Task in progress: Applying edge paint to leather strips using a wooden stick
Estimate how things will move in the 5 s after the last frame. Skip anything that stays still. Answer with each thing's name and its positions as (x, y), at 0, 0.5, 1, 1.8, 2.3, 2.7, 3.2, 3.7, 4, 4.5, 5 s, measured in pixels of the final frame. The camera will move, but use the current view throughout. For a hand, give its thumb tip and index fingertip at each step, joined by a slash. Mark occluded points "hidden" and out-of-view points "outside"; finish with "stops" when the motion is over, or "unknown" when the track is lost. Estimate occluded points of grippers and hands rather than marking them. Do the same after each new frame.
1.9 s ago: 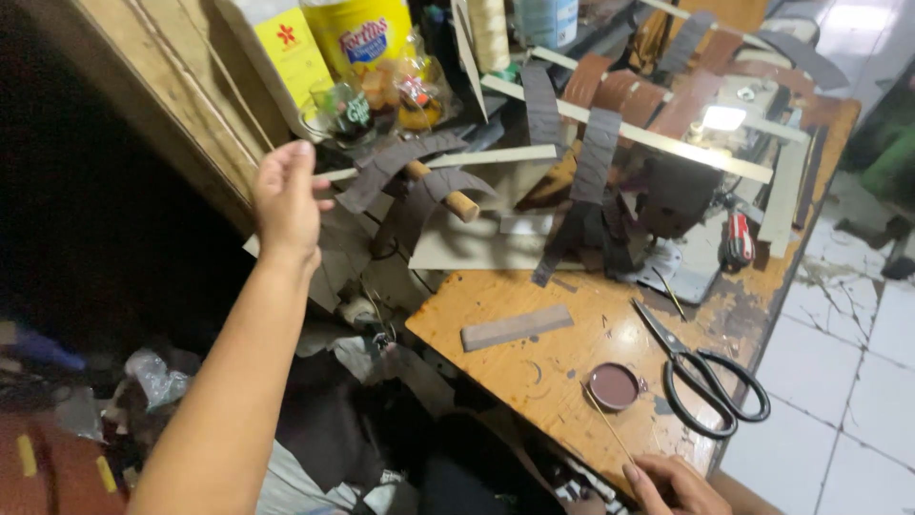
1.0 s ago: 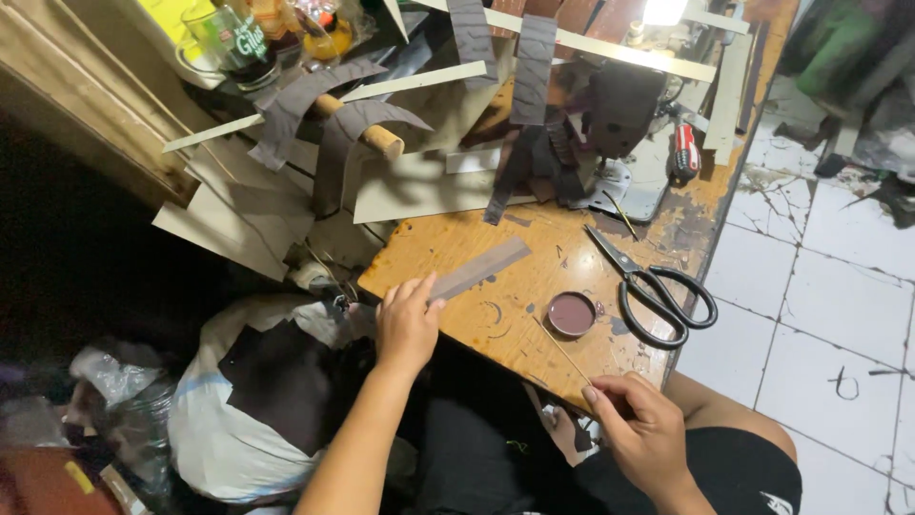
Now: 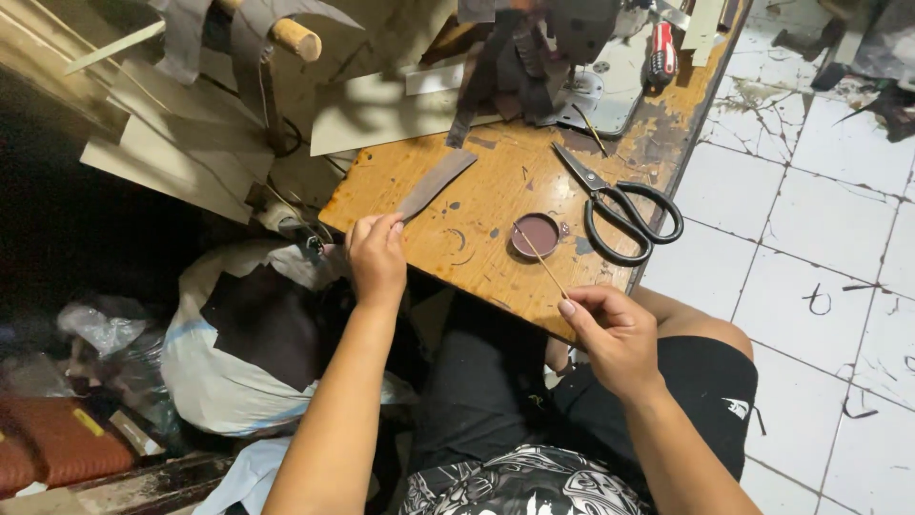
dark brown leather strip: (435, 185) (435, 185) (436, 188) (426, 231) (437, 249) (453, 259) (453, 281) (443, 282) (454, 282) (460, 282) (410, 279)
thin wooden applicator stick: (542, 263) (547, 270) (547, 272) (552, 276) (548, 276) (538, 266) (557, 278) (546, 319) (527, 339) (515, 342) (556, 247)
left hand: (397, 227)/(401, 216) (396, 227)/(399, 217) (397, 229)/(401, 219) (388, 261)/(395, 259) (430, 301)/(438, 283) (470, 309)/(462, 274) (463, 328)/(456, 289) (451, 320)/(458, 305) (453, 322)/(459, 317) (459, 322)/(465, 325) (393, 302)/(402, 273)
right hand: (568, 304)/(569, 297) (568, 307)/(569, 299) (571, 312)/(571, 308) (571, 313)/(571, 306) (569, 313)/(569, 309) (534, 302)/(537, 299) (495, 317)/(489, 318) (482, 330)/(472, 298) (476, 320)/(468, 312) (477, 319)/(469, 318) (552, 274)/(563, 264)

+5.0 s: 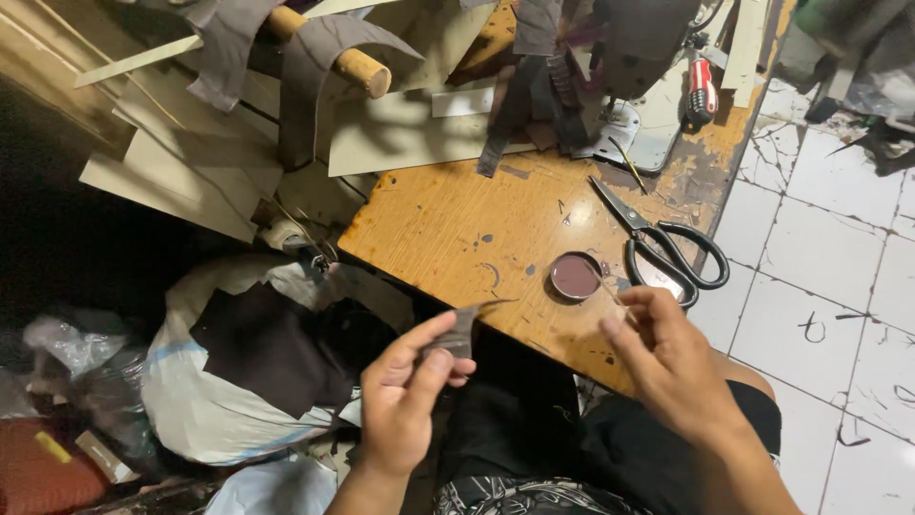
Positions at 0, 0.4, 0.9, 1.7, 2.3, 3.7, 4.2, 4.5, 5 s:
dark brown leather strip: (460, 328) (435, 296) (418, 302) (456, 326) (471, 333) (498, 352) (497, 357) stops
thin wooden applicator stick: (610, 293) (613, 281) (609, 292) (607, 294) (615, 299) (543, 364) (547, 360) (551, 362) (558, 358)
left hand: (443, 354)/(448, 319) (446, 342)/(431, 320) (437, 344)/(419, 321) (457, 341)/(453, 307) (469, 346)/(470, 319) (490, 361)/(499, 329) (494, 367)/(501, 334) (496, 370)/(501, 335) (500, 374)/(504, 339)
right hand: (609, 324)/(616, 310) (643, 316)/(641, 287) (643, 319)/(645, 315) (634, 329)/(642, 313) (652, 333)/(650, 321) (595, 383)/(585, 365) (588, 379)/(584, 364) (592, 382)/(588, 373) (600, 379)/(595, 372)

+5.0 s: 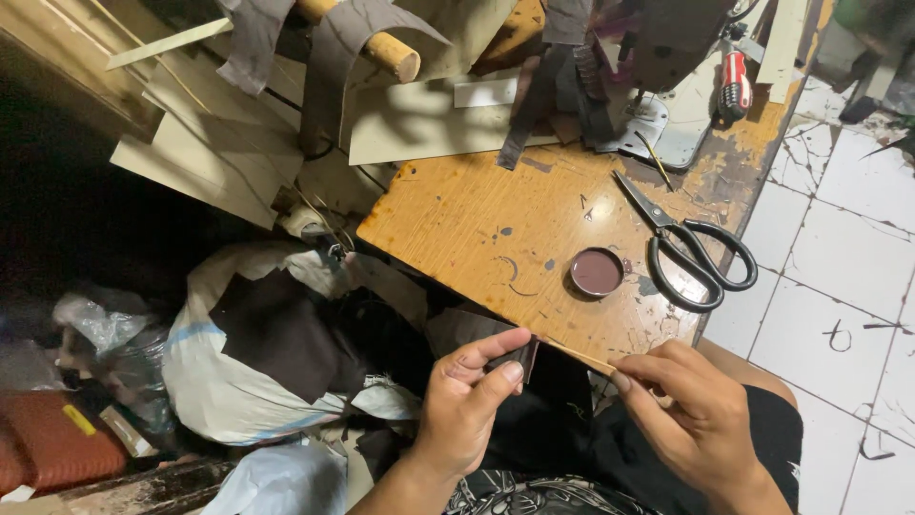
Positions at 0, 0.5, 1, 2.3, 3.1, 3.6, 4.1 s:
dark brown leather strip: (520, 356) (524, 355) (522, 351) (521, 358) (522, 358) (508, 350) (504, 344)
thin wooden applicator stick: (579, 355) (592, 348) (568, 375) (578, 360) (580, 358) (630, 298) (627, 291)
left hand: (518, 369)/(523, 333) (520, 367)/(525, 334) (519, 362)/(528, 329) (516, 369)/(521, 334) (518, 369)/(526, 337) (508, 360)/(514, 328) (503, 353)/(509, 322)
right hand: (622, 378)/(617, 371) (630, 374)/(628, 370) (612, 393)/(608, 381) (618, 385)/(614, 374) (623, 381)/(618, 374) (658, 325)/(659, 317) (657, 315)/(660, 310)

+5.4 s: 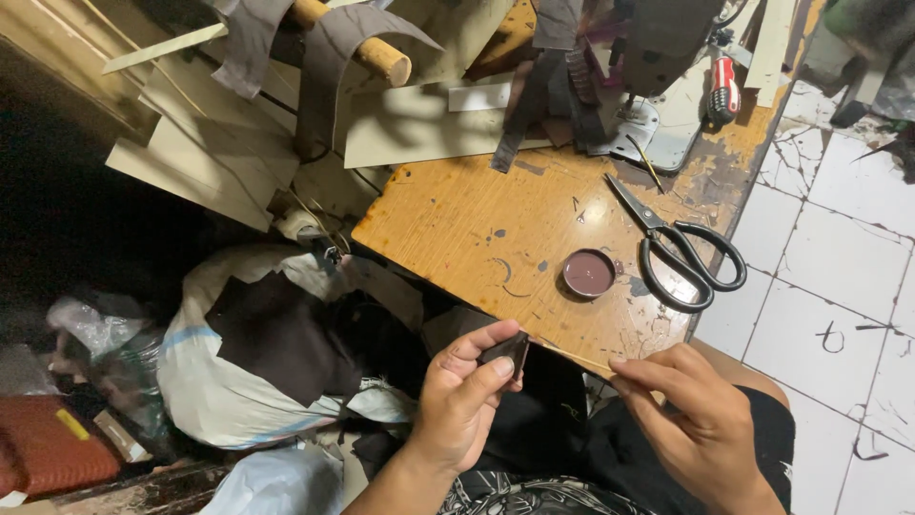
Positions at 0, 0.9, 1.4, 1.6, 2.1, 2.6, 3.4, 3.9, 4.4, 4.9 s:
dark brown leather strip: (509, 352) (511, 352) (512, 351) (512, 351) (515, 354) (492, 349) (464, 303) (482, 299) (494, 302) (494, 299)
thin wooden applicator stick: (572, 358) (564, 366) (567, 368) (564, 379) (574, 364) (623, 302) (621, 295) (610, 328) (550, 387) (549, 388)
left hand: (509, 363)/(514, 327) (509, 363)/(516, 327) (510, 362)/(519, 326) (509, 361)/(519, 326) (513, 366)/(522, 332) (515, 370)/(514, 343) (473, 348)/(470, 313) (479, 355)/(482, 300) (488, 362)/(491, 305) (490, 363)/(489, 306)
right hand: (620, 384)/(616, 361) (615, 395)/(605, 374) (618, 391)/(610, 372) (617, 397)/(609, 381) (622, 384)/(616, 370) (654, 338)/(654, 320) (652, 326)/(653, 314) (642, 359)/(635, 344) (598, 412)/(596, 388) (598, 415)/(591, 392)

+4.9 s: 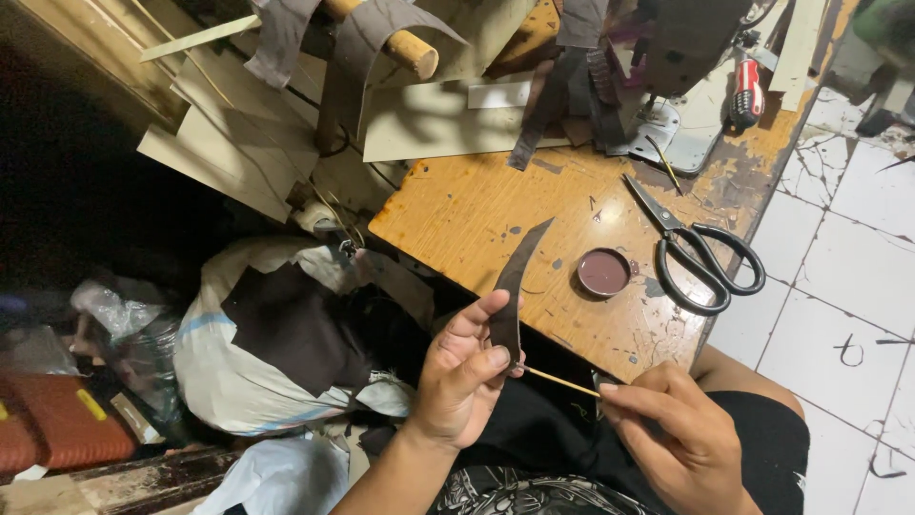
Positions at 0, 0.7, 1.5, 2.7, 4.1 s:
dark brown leather strip: (510, 292) (511, 291) (511, 296) (511, 304) (512, 314)
thin wooden applicator stick: (562, 382) (562, 380) (563, 375) (613, 329) (582, 369)
right hand: (611, 411)/(605, 387) (607, 413)/(608, 389) (611, 407)/(607, 383) (639, 369)/(639, 345) (629, 396)/(629, 376)

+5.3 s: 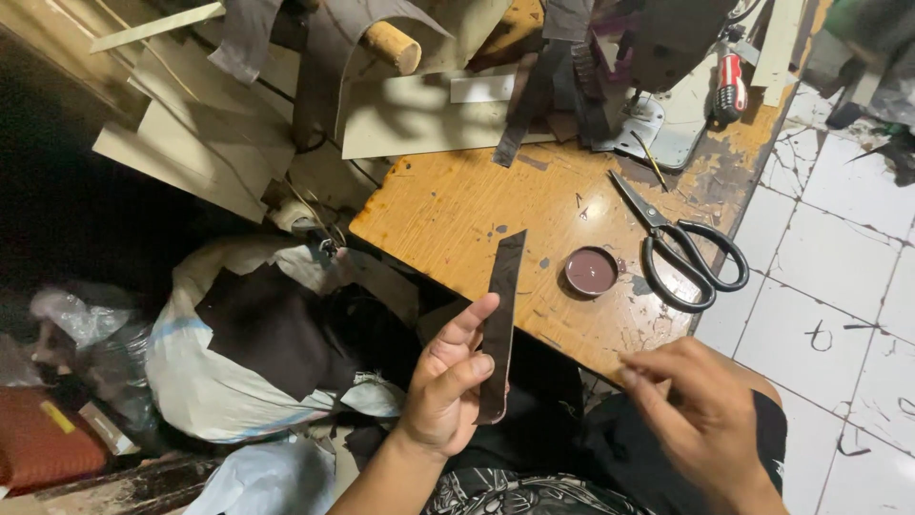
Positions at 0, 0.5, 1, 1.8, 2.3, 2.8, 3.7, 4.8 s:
dark brown leather strip: (499, 325) (497, 328) (498, 330) (508, 346) (507, 347) (507, 356) (504, 350) (499, 346)
thin wooden applicator stick: (596, 349) (629, 293) (629, 297) (563, 369) (553, 385) (564, 355) (547, 412) (629, 296)
right hand: (626, 377)/(624, 358) (658, 322)/(661, 314) (669, 328)/(668, 324) (612, 398)/(609, 378) (601, 413)/(596, 392) (605, 389)/(602, 373) (596, 427)/(588, 408) (657, 335)/(659, 322)

